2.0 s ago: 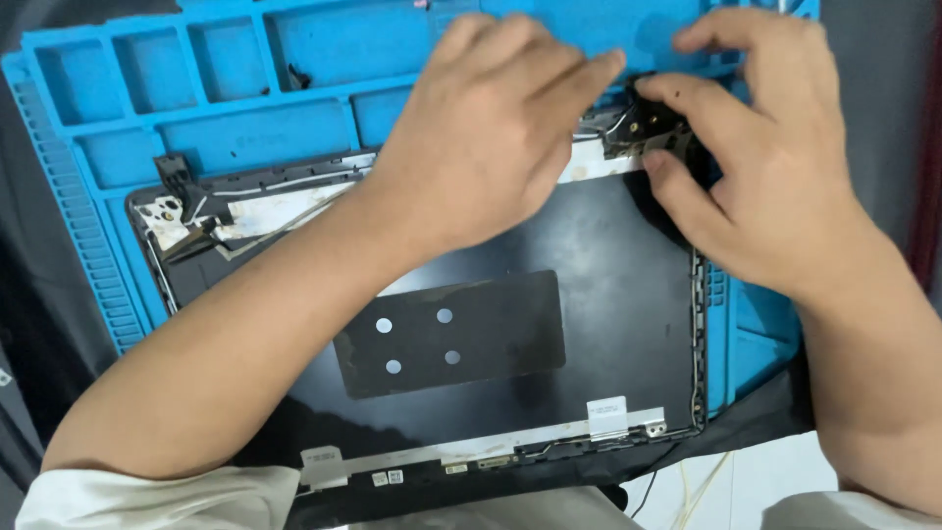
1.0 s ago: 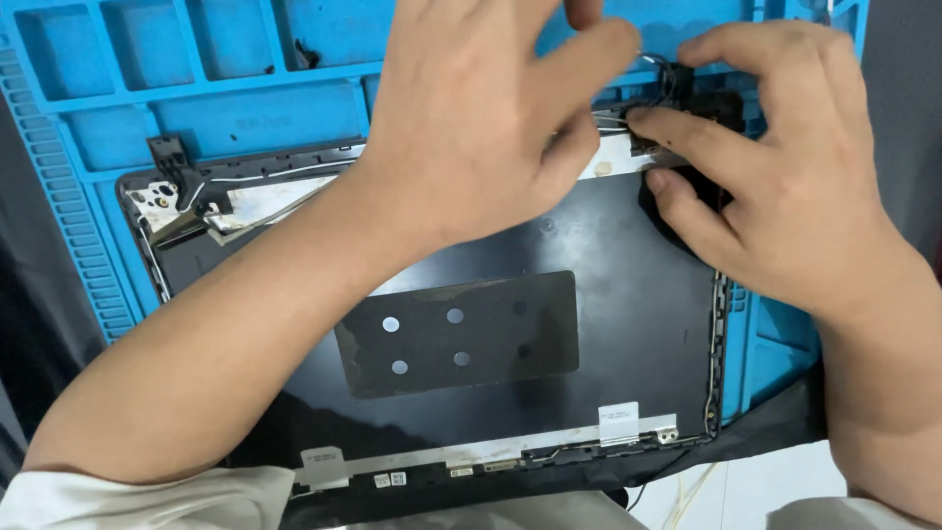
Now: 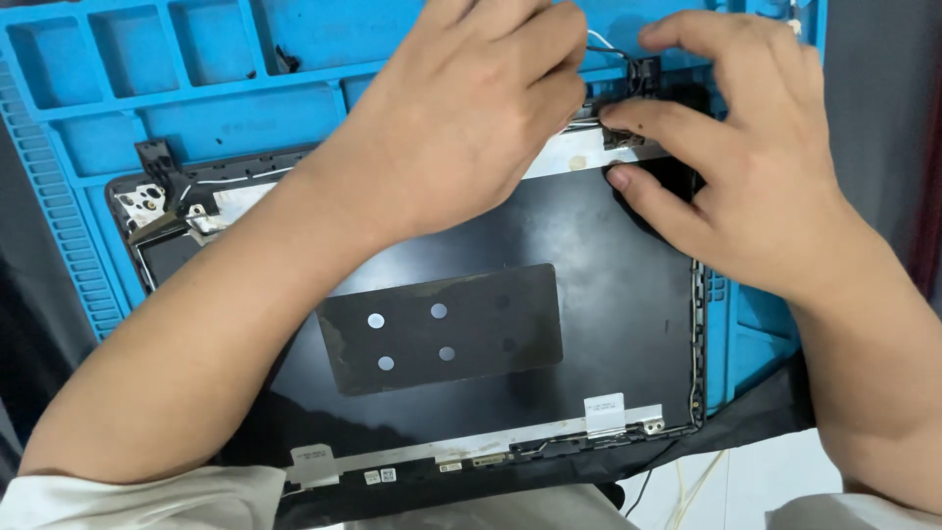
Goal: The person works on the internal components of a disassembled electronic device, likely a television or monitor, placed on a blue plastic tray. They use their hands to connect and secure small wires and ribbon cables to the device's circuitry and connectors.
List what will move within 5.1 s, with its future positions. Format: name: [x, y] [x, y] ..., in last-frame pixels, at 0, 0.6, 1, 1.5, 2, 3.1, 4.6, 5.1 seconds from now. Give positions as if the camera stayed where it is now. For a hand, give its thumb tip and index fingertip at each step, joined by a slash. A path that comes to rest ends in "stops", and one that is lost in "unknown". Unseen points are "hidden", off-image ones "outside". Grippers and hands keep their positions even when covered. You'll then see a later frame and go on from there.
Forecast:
thin black and white antenna wires: [606, 47] [585, 48] [597, 44] [598, 51] [598, 49] [577, 32] stops
display ribbon cable with taped connectors: [199, 234] [199, 234] [199, 234] [199, 234] [199, 234] [415, 183] [244, 237] [214, 247]
left hand: [529, 121]/[520, 118] [505, 112]/[501, 104] [511, 128]/[490, 125] [516, 140]/[503, 130] [514, 133]/[490, 127] [395, 171]/[379, 168] [334, 179]/[323, 176] [334, 195]/[331, 171]
right hand: [634, 173]/[625, 131] [610, 192]/[606, 130] [608, 193]/[607, 128] [602, 190]/[607, 128] [605, 190]/[586, 143] [611, 179]/[567, 139] [469, 199]/[433, 160] [477, 199]/[437, 171]

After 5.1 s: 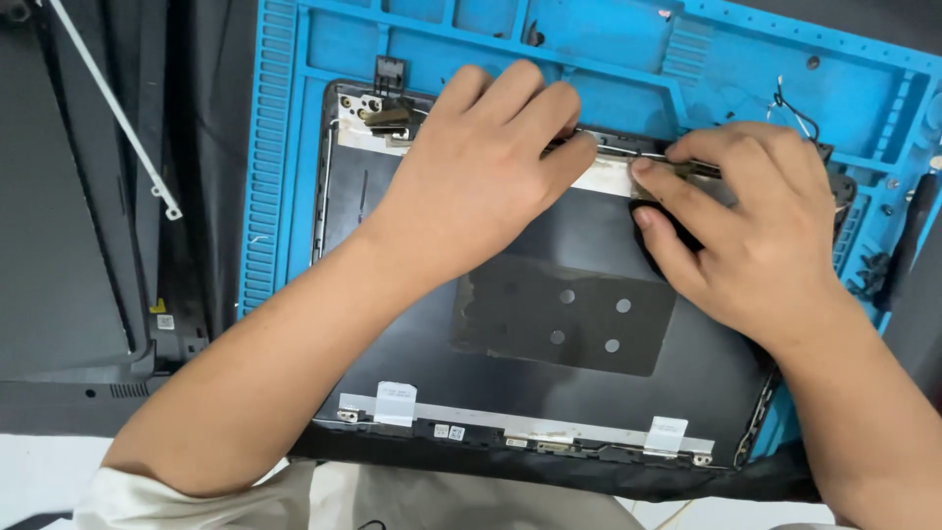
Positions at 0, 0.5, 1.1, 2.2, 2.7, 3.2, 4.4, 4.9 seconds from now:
display ribbon cable with taped connectors: [589, 155] [608, 153] [604, 152] [603, 147] [606, 145] [600, 146] [606, 144] [602, 150]
left hand: [556, 164]/[568, 144] [550, 160]/[551, 152] [564, 177]/[603, 146] [555, 152]/[605, 136] [558, 158]/[602, 143] [561, 161]/[598, 138] [550, 137]/[570, 129] [548, 162]/[576, 144]
right hand: [649, 207]/[640, 173] [673, 202]/[659, 167] [710, 190]/[695, 182] [756, 164]/[765, 151] [744, 171]/[760, 142] [661, 188]/[643, 172] [613, 268]/[638, 162] [612, 264]/[625, 157]

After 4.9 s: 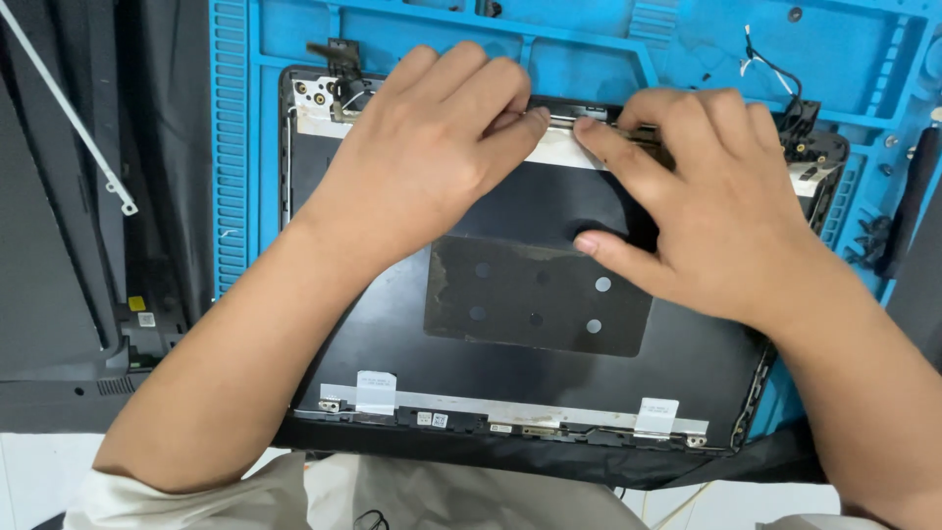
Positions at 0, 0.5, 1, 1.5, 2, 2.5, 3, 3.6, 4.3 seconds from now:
display ribbon cable with taped connectors: [548, 119] [530, 114] [512, 114] [504, 110] [510, 116] [508, 112] [500, 106] [485, 102] [465, 105]
left hand: [505, 138]/[531, 117] [491, 135]/[505, 115] [455, 117]/[463, 125] [480, 131]/[492, 124] [467, 126]/[462, 130] [484, 130]/[470, 128] [442, 107]/[440, 106] [421, 104]/[429, 104] [392, 94]/[404, 91]
right hand: [583, 242]/[586, 129] [576, 229]/[573, 134] [553, 170]/[540, 130] [549, 159]/[528, 132] [568, 171]/[549, 140] [580, 162]/[540, 131] [562, 169]/[517, 122] [540, 203]/[512, 120] [540, 200]/[508, 115]

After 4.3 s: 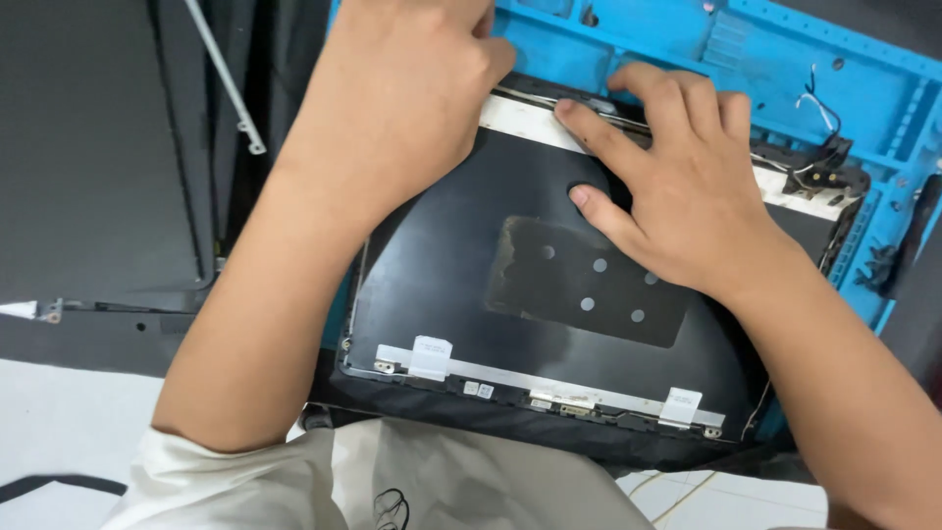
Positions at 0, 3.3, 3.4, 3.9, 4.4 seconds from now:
display ribbon cable with taped connectors: [527, 97] [568, 96] stops
right hand: [579, 199]/[566, 113] [522, 211]/[498, 120] [520, 213]/[499, 120] [519, 214]/[503, 120] [515, 207]/[505, 118]

